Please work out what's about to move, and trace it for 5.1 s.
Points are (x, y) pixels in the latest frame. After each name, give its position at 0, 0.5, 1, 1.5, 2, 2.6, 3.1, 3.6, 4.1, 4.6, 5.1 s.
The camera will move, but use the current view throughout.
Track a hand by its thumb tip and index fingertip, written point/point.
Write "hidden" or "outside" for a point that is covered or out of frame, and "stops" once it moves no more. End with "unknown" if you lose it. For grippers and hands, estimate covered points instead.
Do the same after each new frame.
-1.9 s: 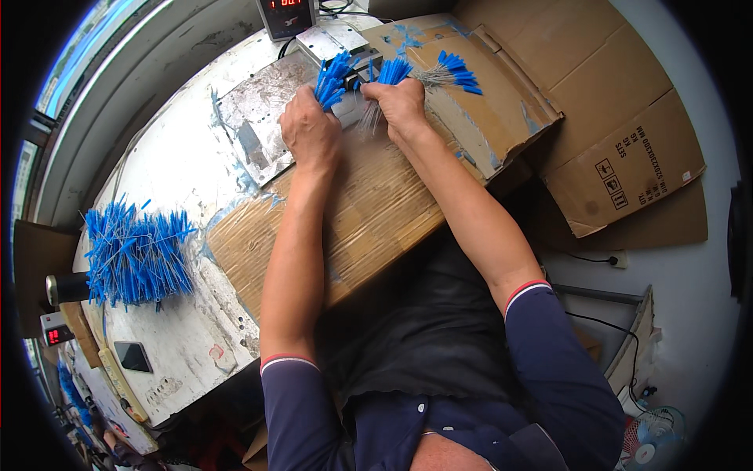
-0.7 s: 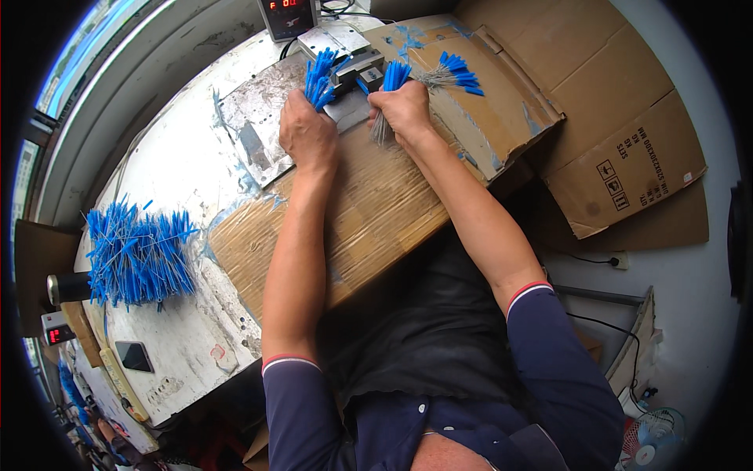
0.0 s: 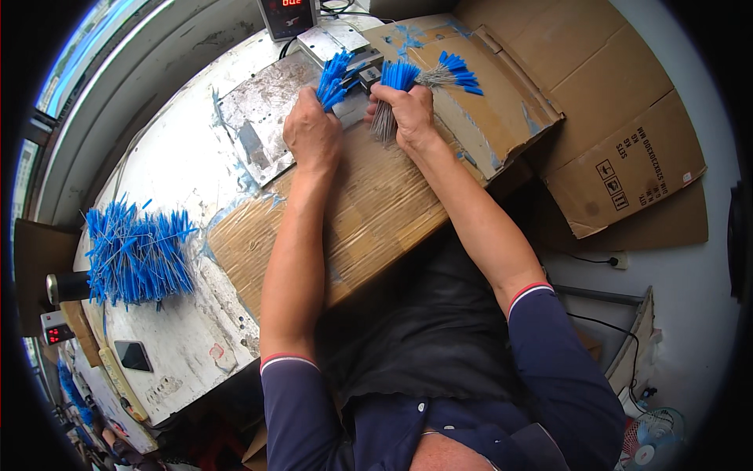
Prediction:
right hand: (375, 89)/(375, 93) (372, 96)/(383, 93) (368, 104)/(376, 99) (364, 102)/(370, 100) (362, 96)/(368, 96) (375, 100)/(380, 97) (366, 100)/(374, 99) (369, 92)/(373, 94) (369, 95)/(377, 99) (370, 102)/(377, 102) (366, 92)/(372, 92)

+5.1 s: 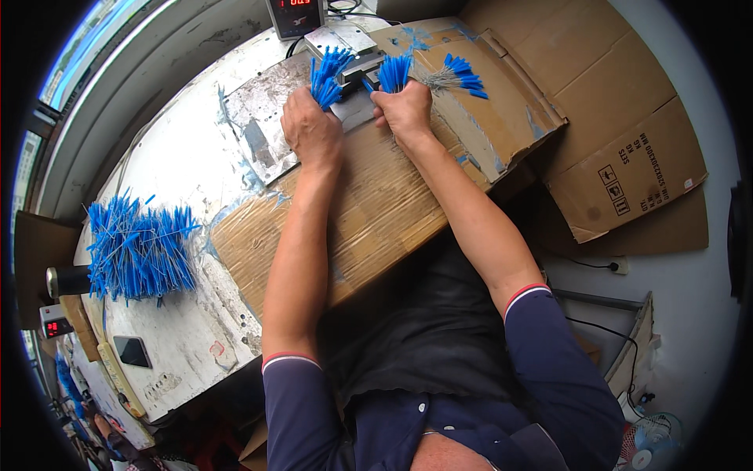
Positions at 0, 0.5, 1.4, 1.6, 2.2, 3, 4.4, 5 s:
bunch of blue-tipped wires: (326, 80) (340, 84) (326, 80) (328, 80) (341, 83) (320, 77) (343, 85) (327, 80)
left hand: (315, 104)/(311, 92) (326, 106)/(321, 97) (316, 105)/(311, 96) (317, 103)/(311, 88) (327, 106)/(323, 98) (314, 100)/(307, 83) (329, 107)/(329, 95) (317, 104)/(312, 92)

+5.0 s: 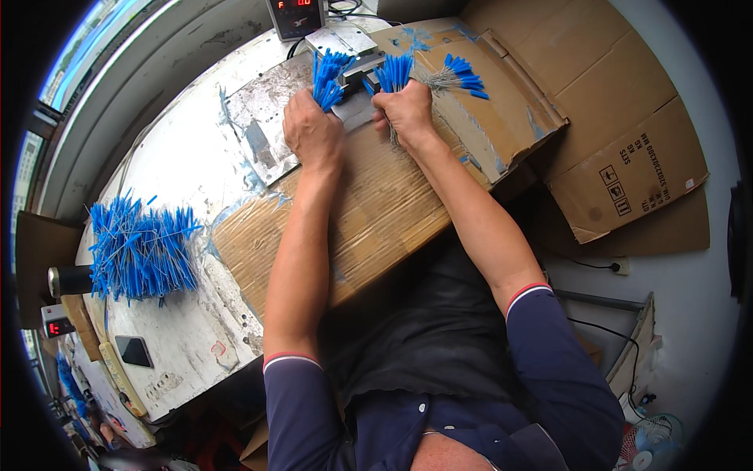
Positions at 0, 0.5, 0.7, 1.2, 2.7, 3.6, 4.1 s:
bunch of blue-tipped wires: (327, 81) (342, 85) (342, 86) (334, 84) (337, 84) (319, 79) (334, 81)
left hand: (318, 105)/(313, 94) (328, 108)/(327, 99) (328, 108)/(327, 98) (323, 110)/(321, 101) (328, 108)/(321, 97) (312, 100)/(307, 95) (324, 107)/(317, 94)

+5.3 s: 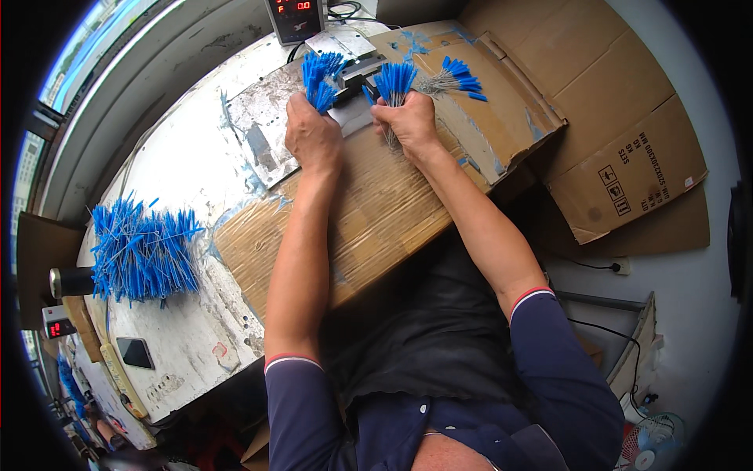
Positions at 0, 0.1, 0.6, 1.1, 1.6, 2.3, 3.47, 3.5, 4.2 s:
bunch of blue-tipped wires: (320, 82) (321, 83) (323, 84) (336, 86) (344, 89) (327, 85) (343, 91) (343, 90) (322, 85)
left hand: (314, 111)/(310, 99) (311, 110)/(306, 97) (311, 110)/(308, 98) (325, 113)/(320, 98) (327, 113)/(325, 101) (317, 112)/(313, 100) (327, 115)/(326, 102) (327, 115)/(326, 103) (315, 110)/(308, 98)

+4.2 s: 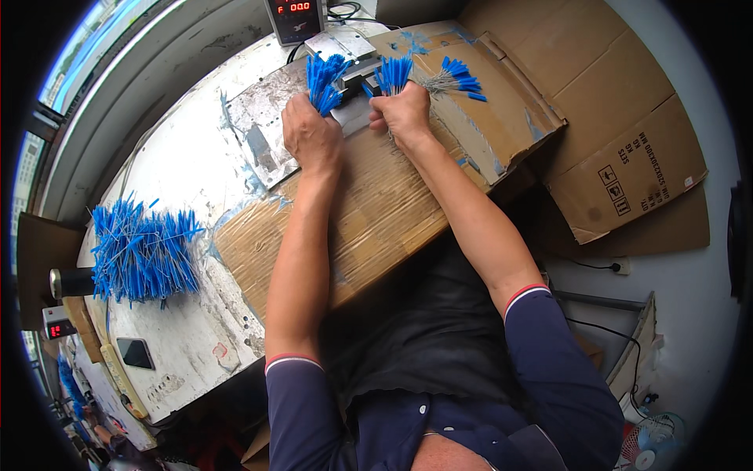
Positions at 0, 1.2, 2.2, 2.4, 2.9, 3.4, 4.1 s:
bunch of blue-tipped wires: (324, 85) (345, 91) (338, 88) (338, 88) (332, 85) (329, 85) (341, 89)
left hand: (316, 109)/(310, 97) (329, 114)/(327, 108) (326, 112)/(323, 103) (326, 113)/(324, 105) (320, 110)/(318, 99) (318, 110)/(315, 99) (326, 116)/(325, 101)

